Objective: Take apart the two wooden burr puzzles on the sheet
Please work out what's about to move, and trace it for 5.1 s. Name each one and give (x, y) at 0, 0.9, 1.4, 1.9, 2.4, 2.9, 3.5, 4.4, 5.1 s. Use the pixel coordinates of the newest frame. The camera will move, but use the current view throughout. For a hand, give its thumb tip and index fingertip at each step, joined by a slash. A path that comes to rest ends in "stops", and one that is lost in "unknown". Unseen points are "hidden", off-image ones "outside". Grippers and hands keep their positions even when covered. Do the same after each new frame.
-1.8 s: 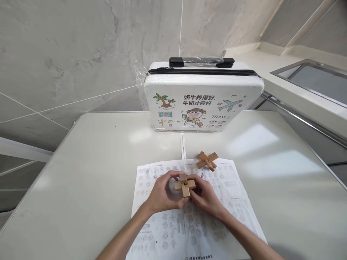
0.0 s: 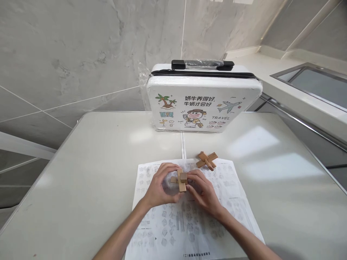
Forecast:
light wooden burr puzzle: (182, 180) (176, 182) (179, 178) (181, 180) (177, 180) (147, 169) stops
dark wooden burr puzzle: (206, 160) (206, 160) (206, 160) (206, 160) (206, 160) (206, 160) (206, 160) (193, 177) (183, 180)
left hand: (182, 193)/(182, 172) (173, 195)/(169, 181) (175, 189)/(171, 173) (187, 189)/(183, 165) (184, 183)/(181, 165) (157, 171)/(152, 157) (168, 171)/(166, 159) (189, 191)/(181, 165) (192, 200)/(185, 165)
right hand: (187, 184)/(183, 180) (190, 178)/(188, 174) (189, 178)/(188, 175) (187, 180)/(185, 176) (187, 182)/(184, 175) (187, 181)/(185, 179) (196, 172)/(190, 177) (197, 187)/(209, 204) (193, 175)/(190, 183)

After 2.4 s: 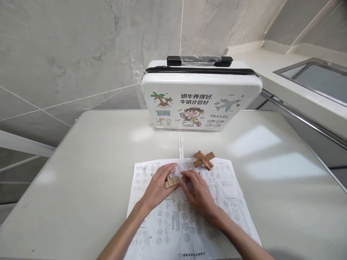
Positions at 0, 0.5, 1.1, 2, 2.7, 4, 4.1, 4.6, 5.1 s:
light wooden burr puzzle: (172, 180) (142, 169) stops
dark wooden burr puzzle: (204, 160) (204, 160) (204, 160) (189, 177) (179, 180) (189, 163) (189, 165) (183, 173) (183, 175)
left hand: (180, 183)/(178, 165) (152, 171)/(148, 156) (163, 171)/(162, 159) (183, 191)/(177, 165) (187, 201)/(181, 165) (177, 172)/(175, 172) (176, 172)/(175, 168) (170, 173)/(171, 160) (165, 167)/(171, 165)
right hand: (183, 182)/(180, 175) (183, 181)/(180, 179) (191, 172)/(186, 177) (192, 188)/(204, 205) (189, 175)/(186, 183) (199, 164)/(197, 168) (199, 165)/(197, 169) (193, 171)/(192, 175) (193, 172)/(192, 177)

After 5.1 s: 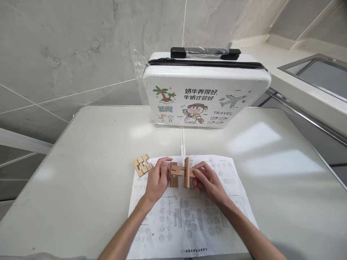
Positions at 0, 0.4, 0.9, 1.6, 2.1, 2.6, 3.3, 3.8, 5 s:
dark wooden burr puzzle: (185, 172) (184, 176) (186, 179) (187, 178) (188, 180) (189, 179) (190, 178) (190, 178) (174, 174)
left hand: (167, 164)/(172, 162) (175, 168)/(177, 163) (175, 169)/(179, 166) (175, 168)/(179, 167) (177, 169)/(182, 171) (177, 168)/(182, 172) (178, 169)/(183, 174) (176, 167)/(182, 174) (167, 177)/(164, 171)
right hand: (196, 169)/(194, 174) (195, 174)/(189, 173) (197, 182)/(186, 175) (198, 179)/(190, 172) (199, 182)/(192, 176) (199, 180)/(195, 176) (199, 177)/(197, 175) (197, 178)/(198, 177) (188, 175)/(187, 166)

